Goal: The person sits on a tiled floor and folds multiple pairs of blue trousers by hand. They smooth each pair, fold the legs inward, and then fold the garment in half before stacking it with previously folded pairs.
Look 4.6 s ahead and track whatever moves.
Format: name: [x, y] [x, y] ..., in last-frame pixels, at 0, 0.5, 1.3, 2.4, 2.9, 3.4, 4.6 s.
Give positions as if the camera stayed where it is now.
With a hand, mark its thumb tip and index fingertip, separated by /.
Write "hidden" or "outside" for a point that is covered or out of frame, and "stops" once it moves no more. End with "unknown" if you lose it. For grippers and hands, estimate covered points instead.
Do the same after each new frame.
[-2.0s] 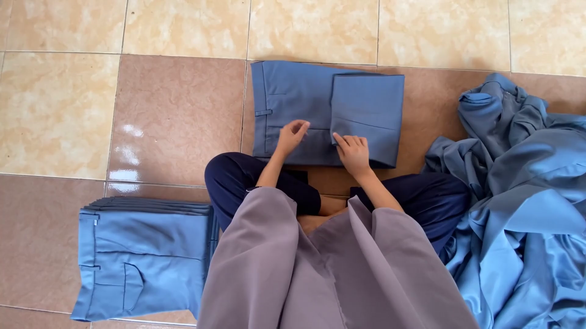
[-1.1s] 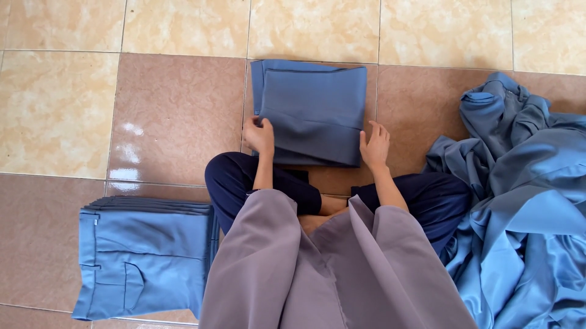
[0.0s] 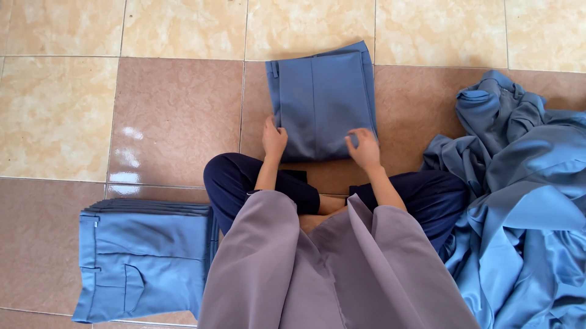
blue trousers: [322, 105] [323, 108] [325, 108] [333, 121] [329, 114] [328, 114] [362, 95]
left hand: [278, 130]/[271, 117] [291, 142]/[281, 133] [293, 134]/[279, 131] [291, 132]/[281, 130] [289, 126]/[280, 122] [293, 143]/[278, 136] [302, 132]/[301, 129]
right hand: [345, 137]/[348, 133] [352, 142]/[369, 141] [360, 133]/[365, 136] [350, 155]/[365, 150] [363, 132]/[368, 133] [363, 141]/[380, 137] [307, 127]/[309, 114]

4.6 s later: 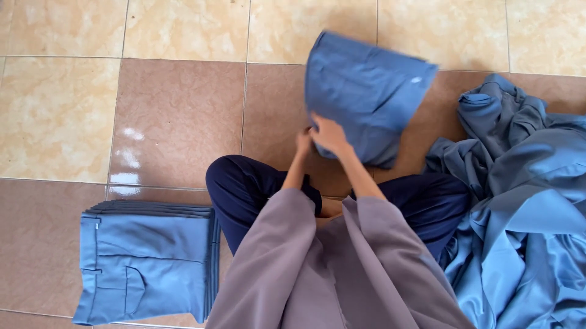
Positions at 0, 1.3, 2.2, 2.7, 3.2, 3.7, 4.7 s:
blue trousers: [364, 96] [331, 119] [329, 119] [334, 119] stops
left hand: [304, 133]/[303, 130] [284, 151]/[281, 144] [281, 132]/[276, 127] [289, 132]/[283, 127] [288, 121]/[286, 117] [295, 134]/[284, 133] [298, 137]/[286, 133]
right hand: [310, 128]/[312, 115] [362, 148]/[378, 136] [366, 130]/[379, 125] [370, 140]/[377, 140] [385, 134]/[390, 130] [370, 138]/[381, 139] [371, 137]/[383, 138]

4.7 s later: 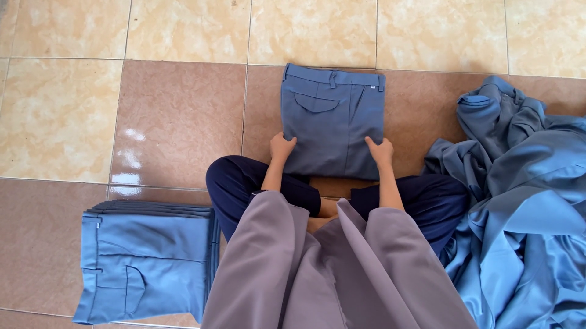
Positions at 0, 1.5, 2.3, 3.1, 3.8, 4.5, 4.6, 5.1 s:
blue trousers: [332, 122] [287, 113] [103, 250] [145, 260] [233, 155] stops
left hand: [296, 138]/[284, 134] [209, 132]/[217, 155] outside [167, 306]/[163, 308] [166, 248]/[141, 254] [243, 177]/[219, 160] [242, 175]/[219, 159] [189, 186]/[156, 177]
right hand: [368, 138]/[380, 140] [337, 109]/[338, 103] [119, 213]/[117, 194] [175, 210]/[163, 190] [163, 244]/[149, 223] [247, 176]/[252, 150] [247, 174]/[251, 148] [182, 192]/[176, 160]

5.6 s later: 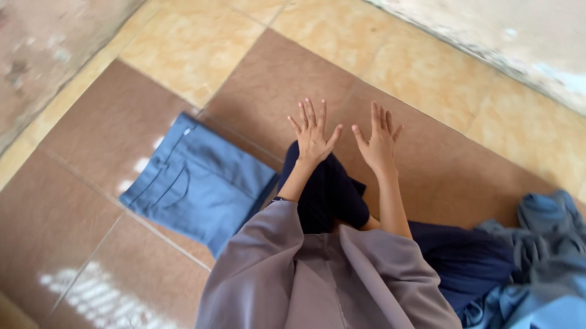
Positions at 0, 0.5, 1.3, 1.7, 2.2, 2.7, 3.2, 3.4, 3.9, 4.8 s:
blue trousers: [560, 285] [560, 285] [560, 285] [558, 323] [582, 325] [559, 316] [541, 307] [533, 302] [509, 293] [497, 223]
left hand: [342, 127]/[323, 101] [467, 172]/[466, 137] [498, 309]/[531, 301] [499, 320]/[505, 313] [513, 266]/[527, 271] [508, 293]/[519, 290] [525, 316]/[534, 262] [509, 292]/[507, 252] [523, 286]/[507, 255] [431, 236]/[426, 208]
right hand: [353, 126]/[373, 102] [478, 180]/[519, 171] [497, 327]/outside [484, 326]/[499, 327] [544, 308]/[555, 285] outside [537, 314]/[523, 305] [534, 303]/[535, 301] [480, 321]/outside [538, 255]/[553, 244]

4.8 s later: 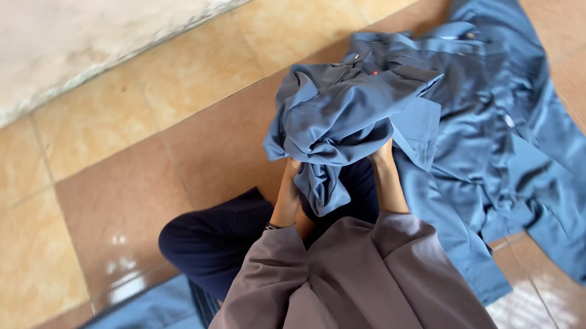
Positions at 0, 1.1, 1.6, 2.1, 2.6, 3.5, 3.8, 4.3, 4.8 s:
blue trousers: [339, 119] [231, 145] [262, 143] [264, 158] [275, 158] [261, 158] [263, 157] [255, 156] [230, 169]
left hand: [312, 185]/[293, 168] [242, 180]/[236, 170] [297, 186]/[295, 178] [228, 166]/[209, 171] [249, 173]/[246, 166] [214, 182]/[201, 180] [214, 185]/[202, 182] [195, 159]/[185, 153] [169, 135]/[165, 139]
right hand: [363, 121]/[359, 107] [268, 151]/[266, 137] [270, 150]/[280, 136] [269, 194]/[258, 191] [257, 158]/[261, 142] [281, 127]/[287, 124] [285, 132]/[289, 124] [267, 108]/[268, 100] [184, 149]/[174, 142]

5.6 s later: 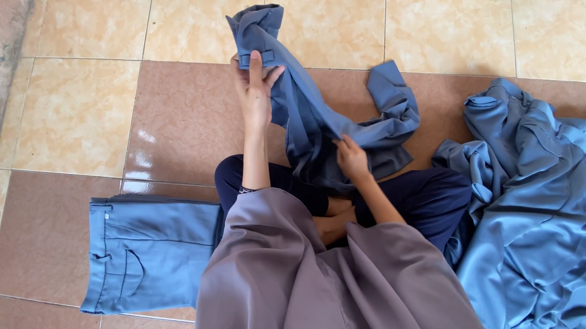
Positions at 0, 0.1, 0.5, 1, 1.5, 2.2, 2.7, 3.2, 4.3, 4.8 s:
blue trousers: [325, 128] [325, 130] [328, 128] [350, 87] [345, 109] [347, 106] [346, 104] [329, 103] [324, 111] [357, 50]
left hand: [254, 55]/[255, 57] [261, 57]/[262, 59] [265, 58]/[265, 59] [233, 62]/[224, 50] [253, 109]/[235, 115] [317, 150]/[318, 141] [299, 125]/[298, 122] [290, 88]/[288, 86] [231, 83]/[229, 91] [227, 77]/[217, 68]
right hand: [340, 145]/[334, 141] [326, 153]/[320, 146] [304, 152]/[307, 150] [445, 76]/[454, 66] [370, 147]/[371, 145] [369, 136]/[370, 133] [377, 129]/[378, 128] [363, 145]/[368, 138] [427, 120]/[425, 132] [503, 87]/[530, 64]

